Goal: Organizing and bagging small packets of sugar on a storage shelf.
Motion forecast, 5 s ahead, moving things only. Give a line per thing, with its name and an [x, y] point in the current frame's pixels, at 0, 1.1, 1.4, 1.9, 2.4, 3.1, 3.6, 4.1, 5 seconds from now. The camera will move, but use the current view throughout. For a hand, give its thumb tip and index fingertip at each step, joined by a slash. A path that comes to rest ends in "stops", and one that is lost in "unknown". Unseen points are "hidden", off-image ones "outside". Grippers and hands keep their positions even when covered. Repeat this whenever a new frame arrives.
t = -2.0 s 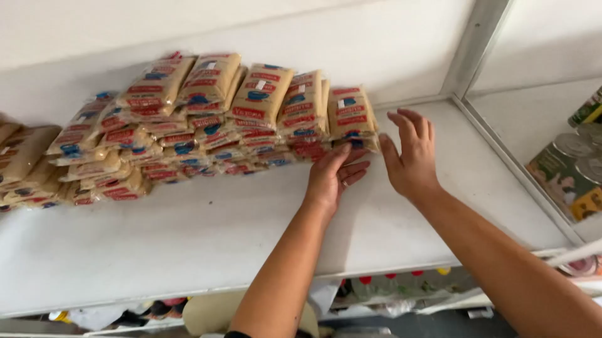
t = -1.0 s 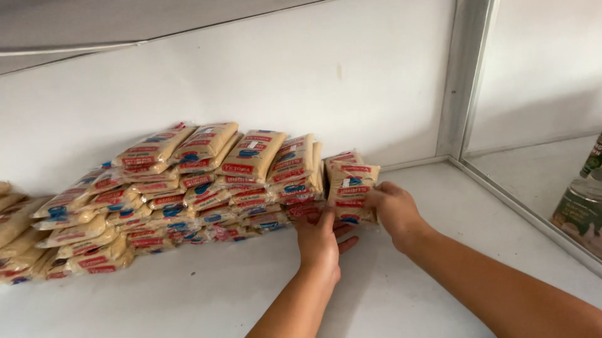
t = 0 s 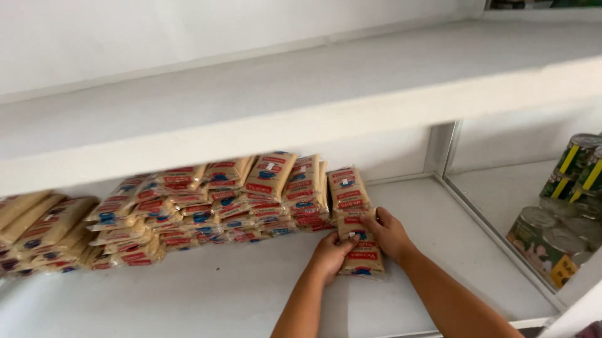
brown sugar packet with red label: [359, 244] outside outside outside outside outside outside outside outside
left hand: [357, 235]/[355, 234] outside outside outside outside outside outside outside outside
right hand: [362, 216]/[368, 223] outside outside outside outside outside outside outside outside

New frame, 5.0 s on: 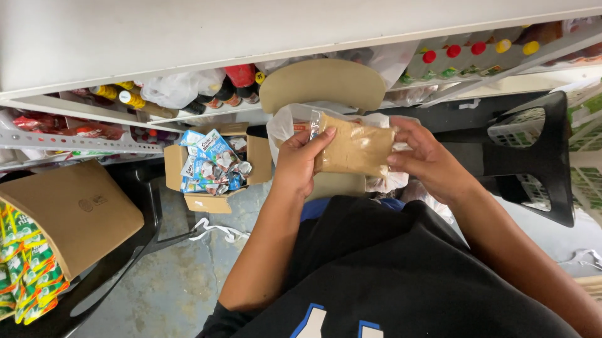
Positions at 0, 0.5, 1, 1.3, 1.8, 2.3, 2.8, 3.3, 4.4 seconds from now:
brown sugar packet with red label: [354, 146] [339, 124] [332, 150] [331, 135] [329, 138] [328, 136] [323, 140] [319, 145] [356, 90]
left hand: [330, 132]/[334, 131] [315, 110]/[312, 122] [322, 153]/[319, 147] [326, 142]/[324, 128] [324, 163]/[317, 144] [319, 143]/[322, 139] [312, 136]/[312, 143] [310, 142]/[313, 149] [415, 93]/[400, 88]
right hand: [393, 158]/[391, 124] [350, 149]/[353, 123] [342, 148]/[328, 153] [344, 140]/[337, 138] [338, 165]/[344, 153] [329, 147]/[328, 141] [328, 156]/[328, 144] [324, 160]/[330, 145] [410, 102]/[403, 87]

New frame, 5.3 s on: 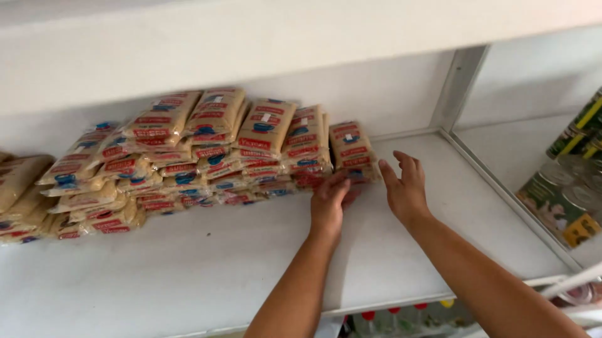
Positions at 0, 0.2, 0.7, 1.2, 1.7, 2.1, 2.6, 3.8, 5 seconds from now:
brown sugar packet with red label: [351, 146] [351, 146] [354, 140] [363, 181] [362, 201] [362, 223] [369, 262] [378, 261] outside
left hand: [346, 182]/[346, 173] [352, 177]/[342, 160] [343, 157]/[336, 155] [354, 159]/[358, 166] [361, 183]/[359, 177] [363, 211]/[349, 202] [373, 263]/[353, 242] [383, 270]/[347, 230] outside
right hand: [384, 161]/[395, 154] [370, 147]/[379, 144] [370, 148]/[371, 146] [367, 148]/[368, 158] [372, 176]/[372, 182] [371, 209]/[379, 211] [380, 237]/[376, 232] [383, 251]/[390, 214] outside

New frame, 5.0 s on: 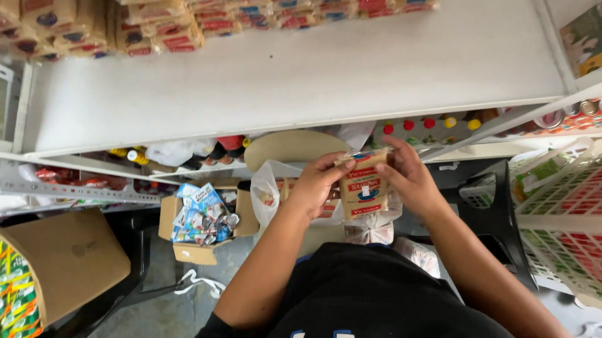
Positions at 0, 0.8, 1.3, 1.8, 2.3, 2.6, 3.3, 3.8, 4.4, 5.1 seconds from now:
brown sugar packet with red label: [364, 185] [327, 185] [304, 171] [288, 178] [294, 186] [308, 179] [321, 174] [326, 184] [322, 173] [322, 173]
open white plastic bag: [287, 194] [287, 194] [287, 194] [287, 194] [287, 194] [287, 194] [287, 194] [309, 179] [305, 174] [297, 161]
left hand: [349, 163]/[353, 158] [338, 190]/[340, 184] [315, 171]/[320, 175] [302, 185]/[297, 189] [305, 185]/[304, 191] [316, 192]/[316, 190] [333, 208]/[323, 189] [337, 209]/[330, 192] [326, 209]/[334, 203] [289, 183]/[275, 163]
right hand: [379, 167]/[387, 135] [365, 164]/[362, 156] [330, 193]/[328, 172] [325, 188]/[320, 185] [309, 210]/[313, 197] [332, 190]/[322, 192] [337, 202]/[339, 192] [354, 187]/[355, 189] [340, 187]/[345, 178] [327, 191]/[329, 172]

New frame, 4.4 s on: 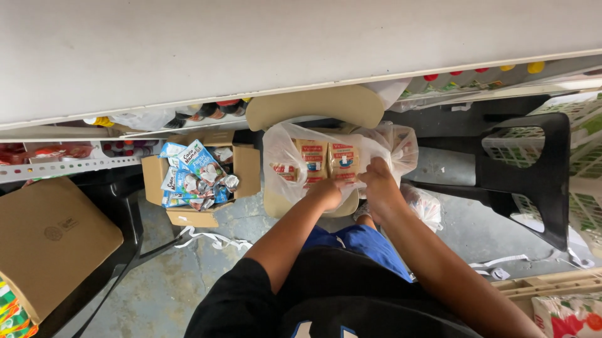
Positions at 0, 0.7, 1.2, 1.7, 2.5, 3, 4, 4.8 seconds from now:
open white plastic bag: [325, 164] [320, 155] [323, 172] [327, 165] [301, 152] stops
left hand: [338, 188]/[345, 180] [297, 162]/[280, 138] [299, 186]/[280, 150] [310, 177]/[292, 147] outside outside outside outside
right hand: [362, 173]/[365, 159] [350, 181]/[350, 157] [376, 173]/[376, 158] [378, 173]/[377, 151] outside outside outside outside

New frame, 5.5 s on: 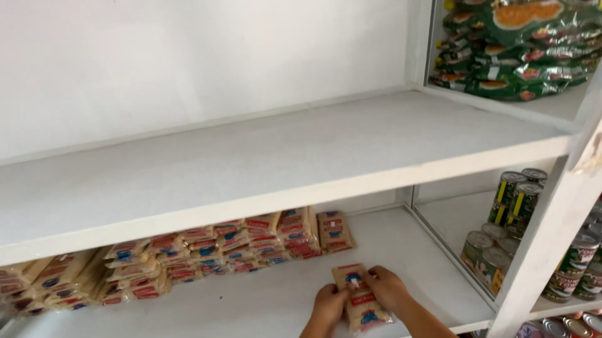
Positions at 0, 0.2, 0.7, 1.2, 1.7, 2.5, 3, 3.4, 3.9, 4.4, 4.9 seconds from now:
brown sugar packet with red label: [360, 297] [356, 294] [357, 300] [355, 310] outside outside outside outside outside outside outside
left hand: [352, 284]/[350, 292] [350, 285]/[346, 291] [350, 294]/[345, 292] [351, 302]/[346, 305] outside outside outside outside outside outside outside
right hand: [361, 270]/[368, 275] [362, 282]/[365, 274] [363, 295]/[367, 275] [366, 315]/[372, 296] outside outside outside outside outside outside outside

